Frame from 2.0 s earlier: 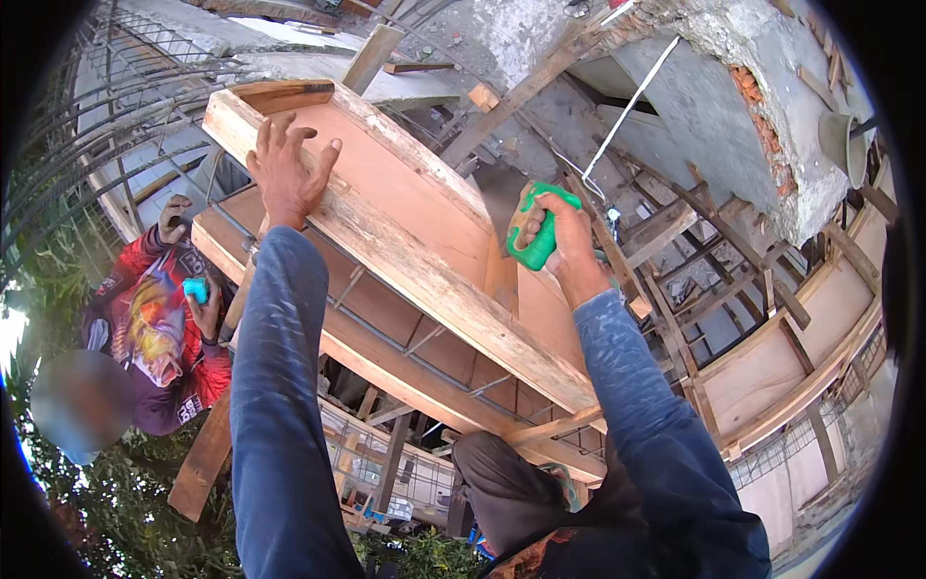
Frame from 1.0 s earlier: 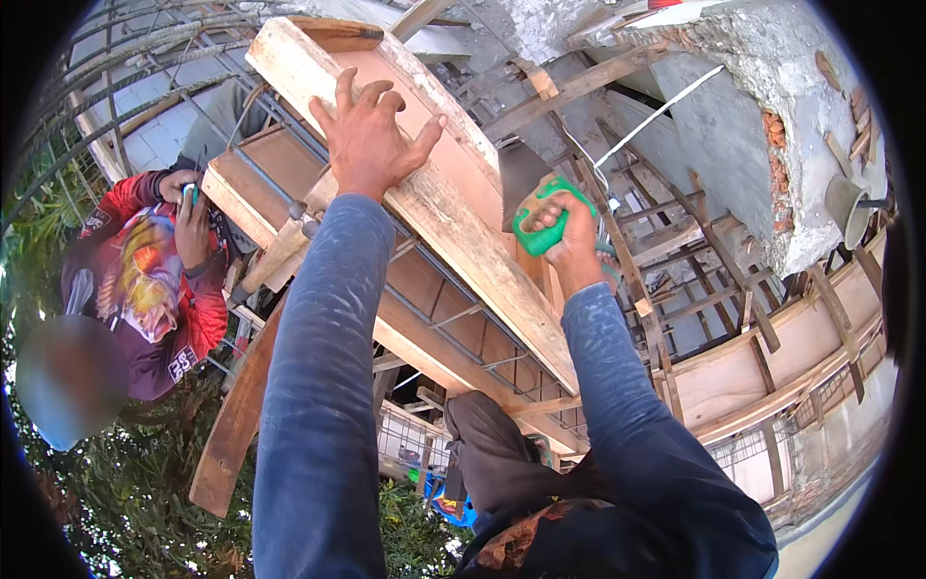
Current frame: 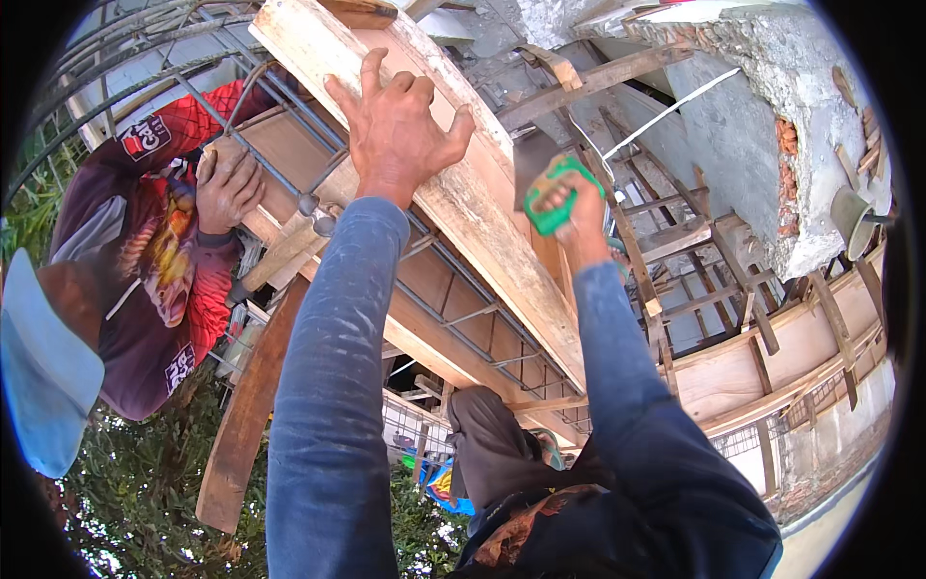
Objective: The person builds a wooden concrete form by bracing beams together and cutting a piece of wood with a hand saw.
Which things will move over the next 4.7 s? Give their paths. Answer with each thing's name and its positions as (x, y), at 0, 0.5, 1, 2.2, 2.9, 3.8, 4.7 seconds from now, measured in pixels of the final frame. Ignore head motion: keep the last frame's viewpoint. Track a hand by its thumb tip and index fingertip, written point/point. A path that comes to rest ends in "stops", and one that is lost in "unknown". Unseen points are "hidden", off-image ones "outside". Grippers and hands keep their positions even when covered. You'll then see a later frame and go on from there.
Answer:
hand saw with green handle: (546, 182) (549, 167) (554, 155) (536, 187) (551, 154) (542, 164) (545, 182)
left hand: (465, 107)/(429, 98) (475, 103)/(437, 94) (480, 101)/(443, 89) (469, 106)/(431, 92) (492, 107)/(448, 96) (481, 103)/(438, 90) (478, 111)/(431, 98)
right hand: (568, 175)/(569, 176) (564, 157)/(565, 159) (561, 143)/(563, 145) (552, 176)/(554, 177) (555, 147)/(557, 147) (558, 154)/(559, 156) (563, 170)/(566, 171)

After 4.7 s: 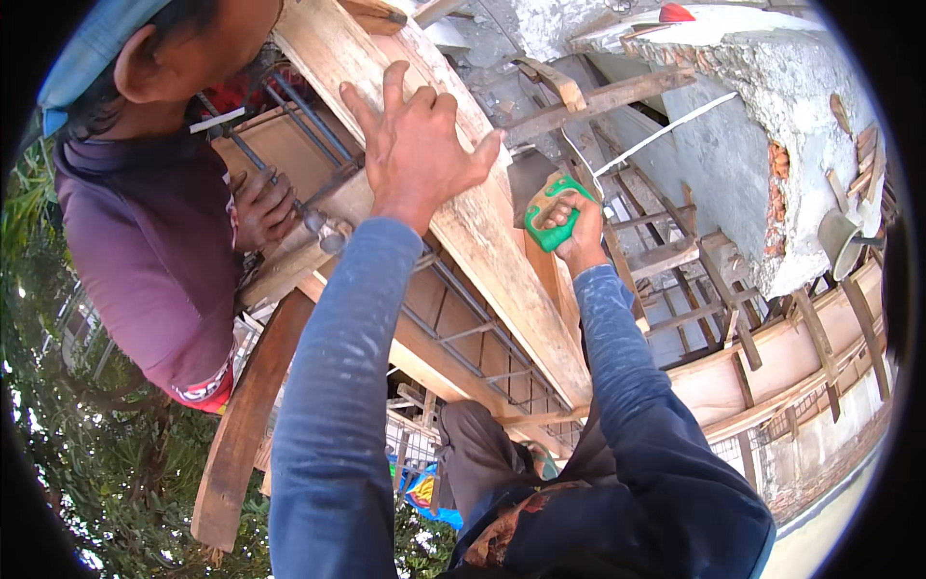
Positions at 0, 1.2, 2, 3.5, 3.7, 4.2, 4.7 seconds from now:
hand saw with green handle: (544, 198) (546, 167) (540, 199) (550, 189) (546, 181) (626, 268) (606, 326)
left hand: (490, 128)/(443, 110) (511, 121)/(461, 99) (492, 130)/(443, 114) (502, 125)/(448, 110) (508, 122)/(456, 107) (500, 120)/(448, 97) (487, 115)/(438, 106)
right hand: (563, 187)/(566, 189) (560, 150)/(562, 153) (558, 195)/(563, 198) (567, 175)/(571, 178) (570, 168)/(570, 167) (640, 306)/(641, 298) (588, 381)/(624, 335)

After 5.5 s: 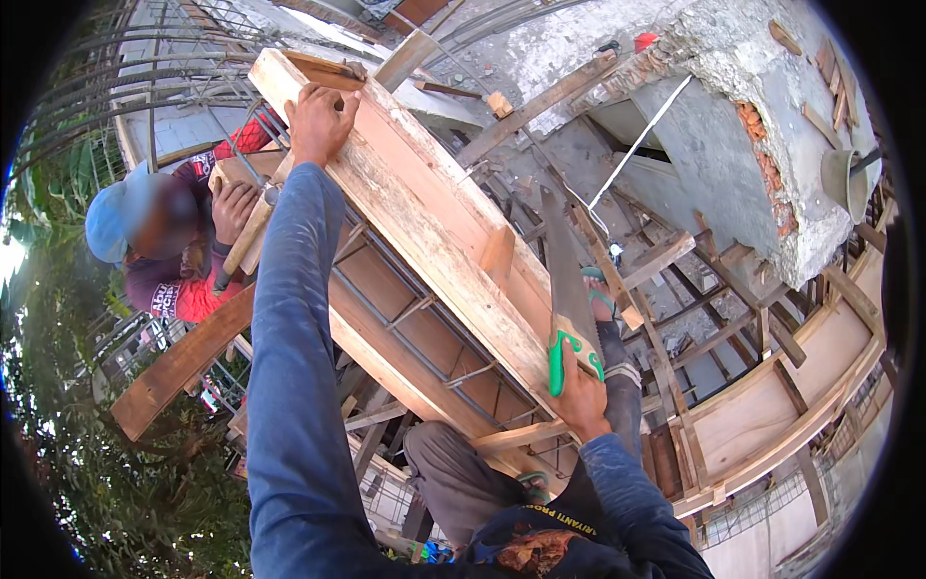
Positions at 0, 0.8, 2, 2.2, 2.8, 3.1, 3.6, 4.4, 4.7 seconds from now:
hand saw with green handle: (569, 301) (566, 315) (572, 332) (567, 330) (573, 319) stops
left hand: (358, 96)/(341, 103) (355, 100)/(338, 104) (365, 332)/(381, 343) (365, 332)/(379, 342) (352, 339)/(368, 343) unknown
right hand: (538, 388)/(571, 336) (538, 388)/(572, 335) (555, 368)/(584, 323) (551, 368)/(587, 322) (535, 379)/(578, 329) stops

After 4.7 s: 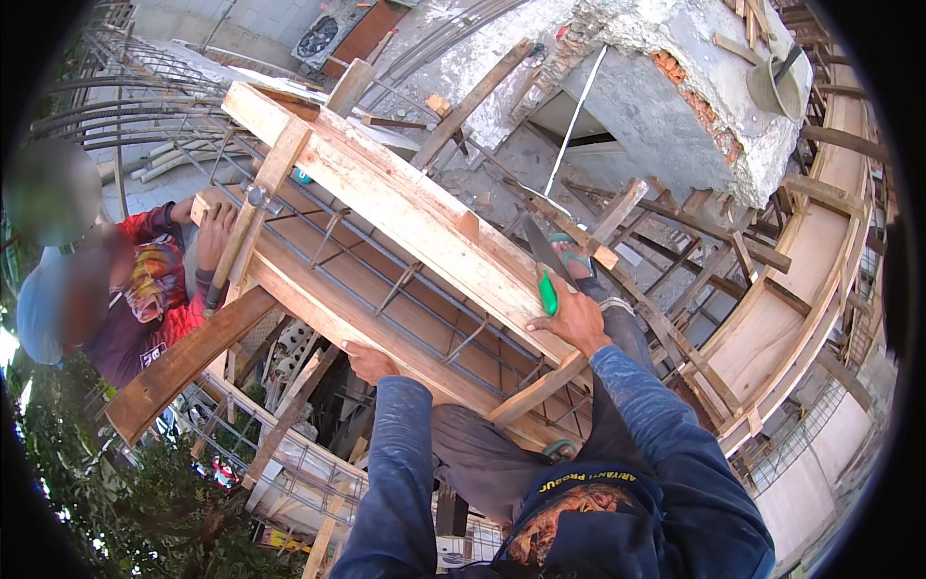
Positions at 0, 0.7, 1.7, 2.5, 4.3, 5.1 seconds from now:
hand saw with green handle: (546, 265) (547, 259) (603, 304) (509, 324) (507, 392) (441, 351)
left hand: (344, 341)/(361, 348) (345, 339)/(362, 347) (368, 332)/(359, 338) (571, 377)/(563, 368) (458, 490)/(448, 492) (446, 495)/(437, 496)
right hand: (528, 331)/(552, 270) (529, 330)/(556, 272) (602, 354)/(618, 308) (524, 433)/(545, 386) (514, 447)/(512, 404) (494, 390)/(484, 369)

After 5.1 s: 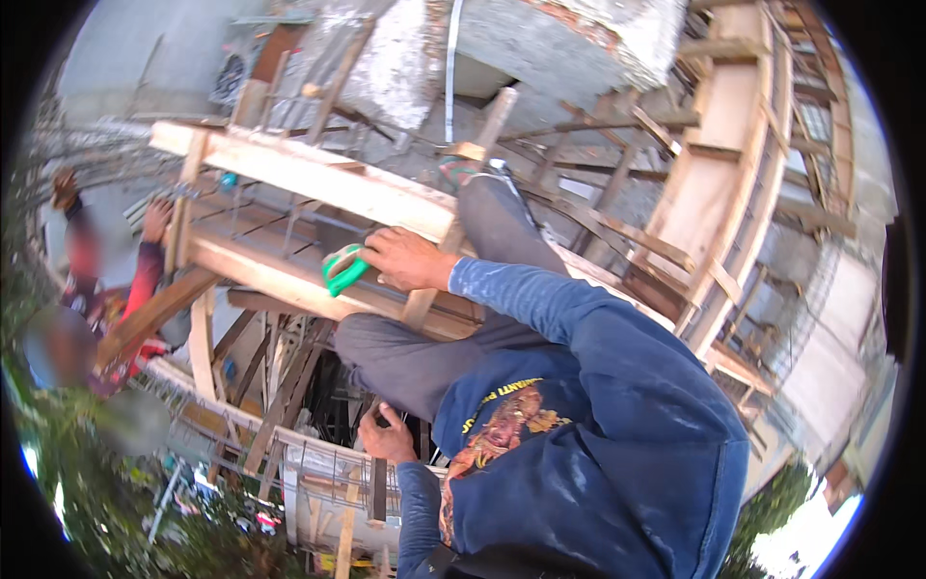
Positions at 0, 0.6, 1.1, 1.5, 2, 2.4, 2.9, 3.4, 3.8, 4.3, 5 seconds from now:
left hand: (384, 405)/(378, 410) (363, 409)/(362, 418) (355, 404)/(351, 418) (371, 390)/(360, 401) (377, 398)/(363, 406) (362, 405)/(352, 415) (368, 398)/(351, 407) (363, 400)/(348, 409) (357, 407)/(343, 415) (371, 392)/(367, 406) (382, 390)/(379, 403)
right hand: (384, 277)/(365, 256) (599, 281)/(605, 290) (595, 275)/(598, 286) (597, 267)/(599, 275) (589, 267)/(596, 274) (590, 281)/(598, 287) (569, 274)/(570, 275) (585, 251)/(583, 250) (597, 261)/(595, 262) (637, 232)/(638, 233) (628, 155)/(635, 161)

